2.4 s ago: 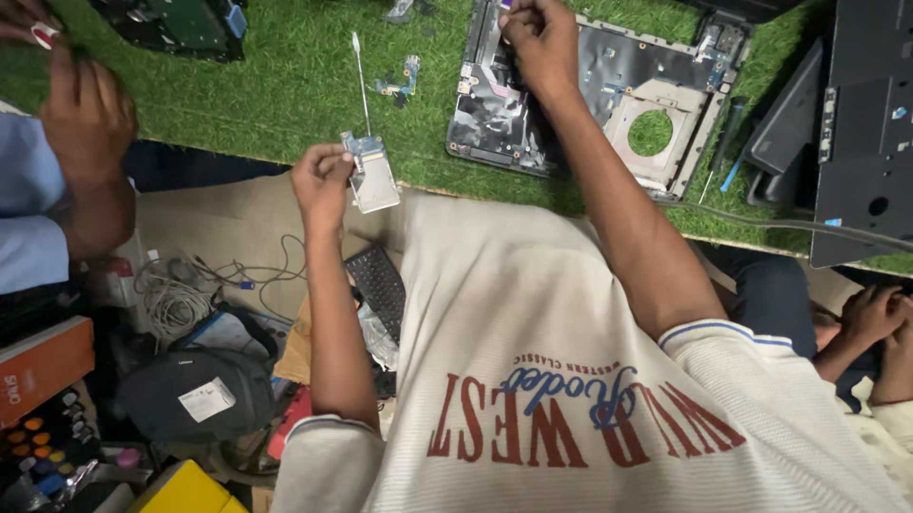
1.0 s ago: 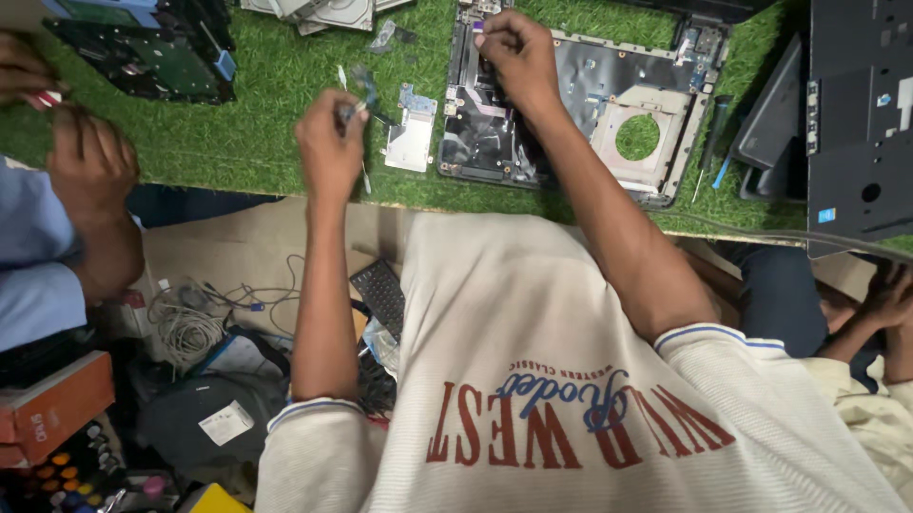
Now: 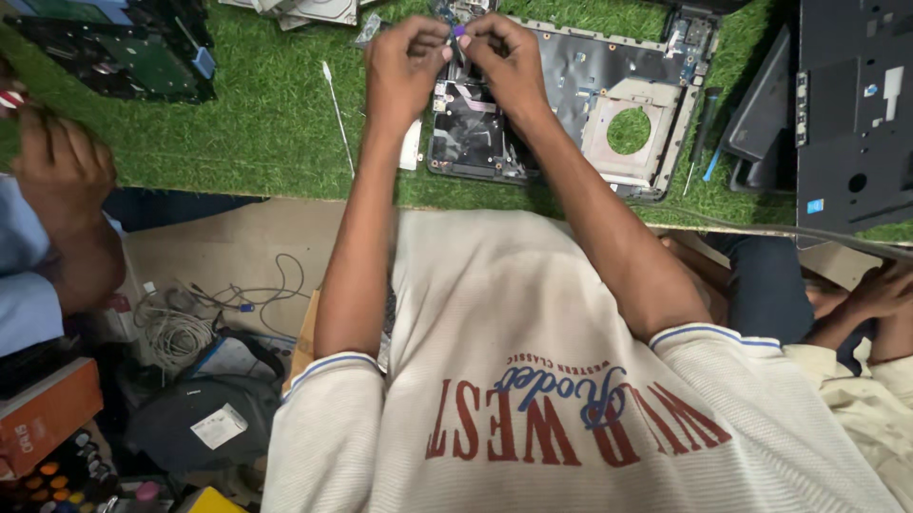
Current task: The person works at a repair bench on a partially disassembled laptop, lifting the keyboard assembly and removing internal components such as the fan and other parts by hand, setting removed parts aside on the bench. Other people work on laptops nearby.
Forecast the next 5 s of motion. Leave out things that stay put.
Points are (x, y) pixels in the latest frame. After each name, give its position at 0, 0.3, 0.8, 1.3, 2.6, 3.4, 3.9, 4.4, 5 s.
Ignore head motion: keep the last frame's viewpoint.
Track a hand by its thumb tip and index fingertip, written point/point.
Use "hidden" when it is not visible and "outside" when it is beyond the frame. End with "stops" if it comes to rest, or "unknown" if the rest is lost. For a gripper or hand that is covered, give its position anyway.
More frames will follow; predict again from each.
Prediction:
left hand: (452, 46)/(448, 24) (450, 45)/(449, 27) (449, 39)/(449, 22) (445, 42)/(446, 12) (450, 39)/(454, 17) (448, 35)/(444, 21) (447, 39)/(445, 27) (453, 22)/(447, 13) (451, 29)/(433, 9)
right hand: (447, 26)/(449, 24) (446, 23)/(448, 22) (445, 29)/(447, 29) (444, 34)/(446, 37) (442, 23)/(447, 34) (443, 19)/(445, 25) (448, 21)/(450, 30) (442, 18)/(448, 23) (497, 4)/(494, 6)

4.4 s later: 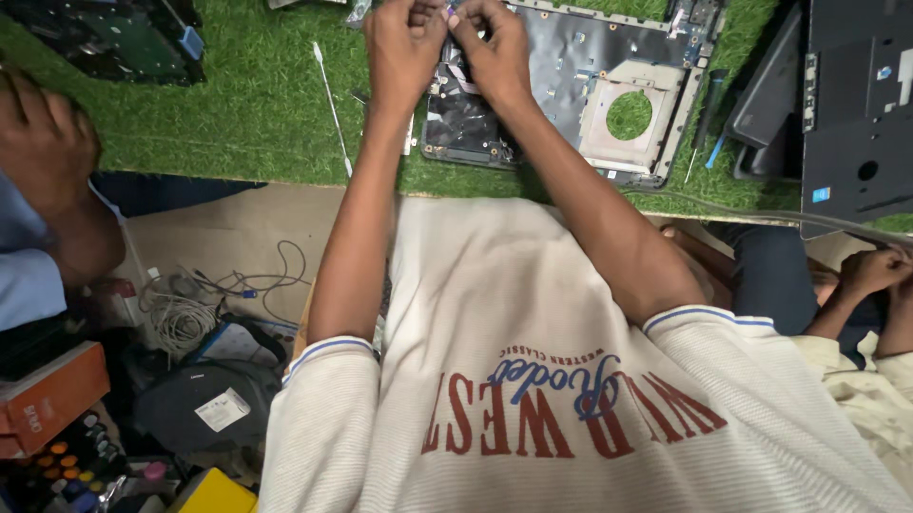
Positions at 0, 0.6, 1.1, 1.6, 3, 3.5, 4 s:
small blue circuit board: (449, 6) (445, 2) outside outside (465, 3) (466, 4) (459, 15)
left hand: (449, 1)/outside (448, 9)/outside (470, 20)/outside (454, 11)/outside (452, 10)/outside (450, 14)/outside (444, 38)/(432, 16)
right hand: outside/(443, 2) outside (483, 9)/(481, 4) outside outside (507, 0)/outside outside

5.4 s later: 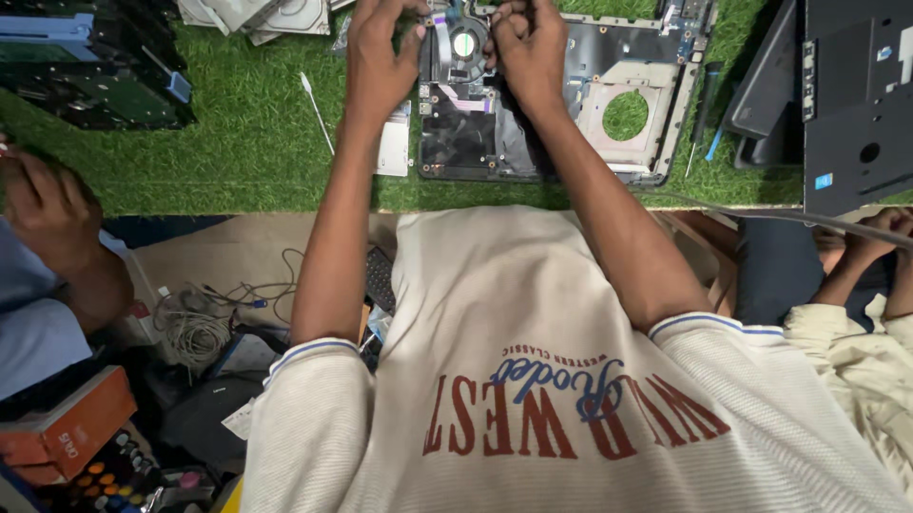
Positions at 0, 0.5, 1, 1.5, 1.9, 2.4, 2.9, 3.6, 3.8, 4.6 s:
left hand: (417, 31)/(417, 9) (418, 28)/(419, 6) (420, 18)/outside (418, 22)/outside (426, 27)/(426, 7) (423, 18)/(427, 1) (431, 14)/outside (436, 25)/outside (430, 33)/outside (429, 39)/(422, 5)
right hand: (493, 3)/outside (494, 5)/outside (492, 5)/outside (486, 6)/outside (465, 27)/outside (475, 37)/outside (462, 5)/outside (463, 2)/outside stops

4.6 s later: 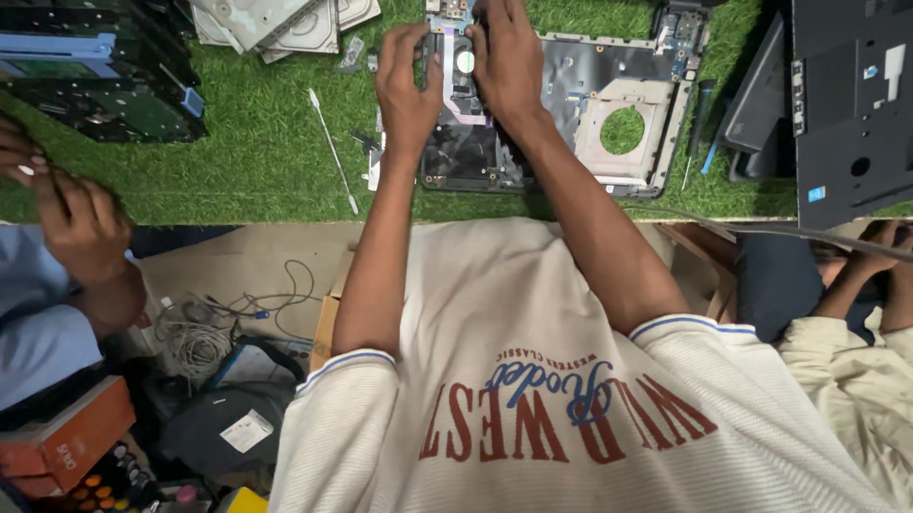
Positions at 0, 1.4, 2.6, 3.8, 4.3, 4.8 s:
left hand: (433, 58)/(427, 25) (430, 26)/(420, 8) (429, 54)/(438, 26) (418, 54)/(430, 20) (425, 69)/(432, 34) (433, 74)/(435, 42)
right hand: (470, 21)/(479, 3) (504, 13)/(505, 5) (473, 59)/(458, 28) (479, 63)/(453, 19) (480, 84)/(456, 30) (476, 84)/(456, 32)

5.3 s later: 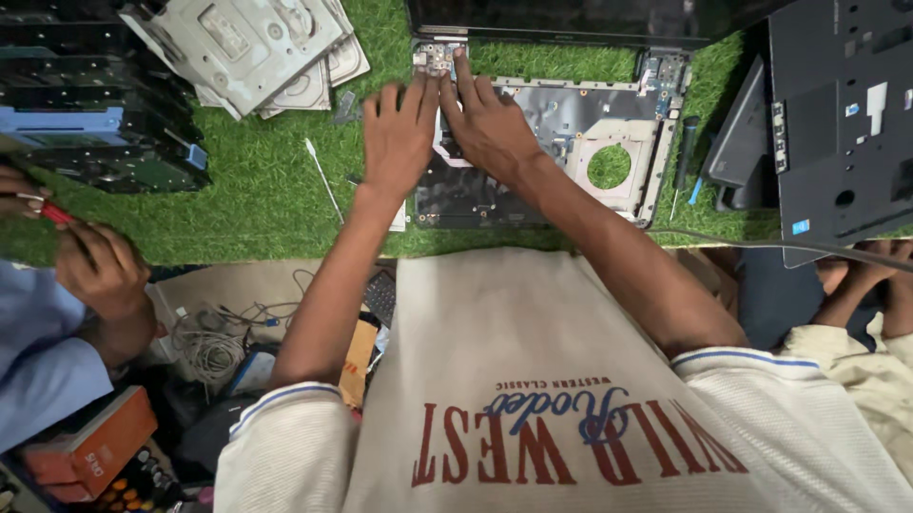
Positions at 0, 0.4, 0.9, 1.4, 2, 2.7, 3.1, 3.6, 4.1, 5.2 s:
black laptop palmrest with blue sticker: (847, 124) (847, 124) (847, 124) (847, 124) (847, 124) (818, 165) (884, 185) outside outside outside
left hand: (426, 113)/(432, 73) (425, 105)/(436, 62) (425, 109)/(436, 60) (430, 103)/(436, 55) (419, 98)/(425, 48) (403, 89)/(412, 37) (394, 80)/(410, 37) (405, 97)/(423, 39) (407, 95)/(421, 37) (397, 89)/(416, 36)
right hand: (469, 121)/(449, 71) (469, 101)/(460, 60) (461, 107)/(458, 50) (457, 102)/(453, 72) (687, 166)/(692, 151) (793, 226)/(791, 225) (846, 229)/(851, 217) outside outside outside

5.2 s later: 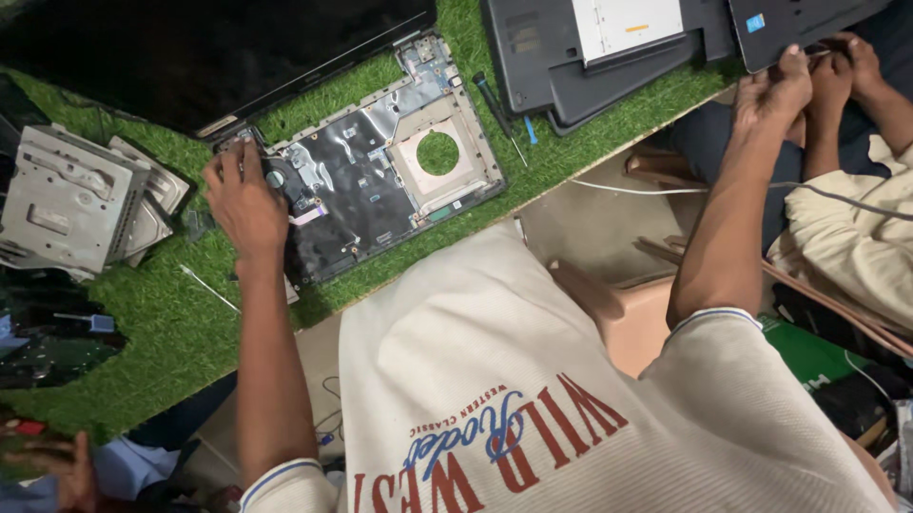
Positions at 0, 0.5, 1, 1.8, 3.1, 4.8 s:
silver card reader cage with blue board: (290, 291) (290, 291) (290, 291) (290, 291) (290, 291) (213, 348)
black laptop palmrest with blue sticker: (799, 20) outside outside outside hidden hidden
black laptop cover with white label: (606, 36) (606, 36) (602, 26) (685, 22) (629, 3) (577, 29)
left hand: (263, 187)/(250, 140) (263, 187)/(250, 147) (530, 103)/(494, 63) (701, 145)/(628, 72) (433, 209)/(428, 196) (279, 340)/(251, 347)
right hand: (809, 8)/outside (818, 63)/(810, 66) (597, 66)/(675, 6) (723, 52)/outside (613, 48)/(637, 23) (318, 170)/(306, 147)

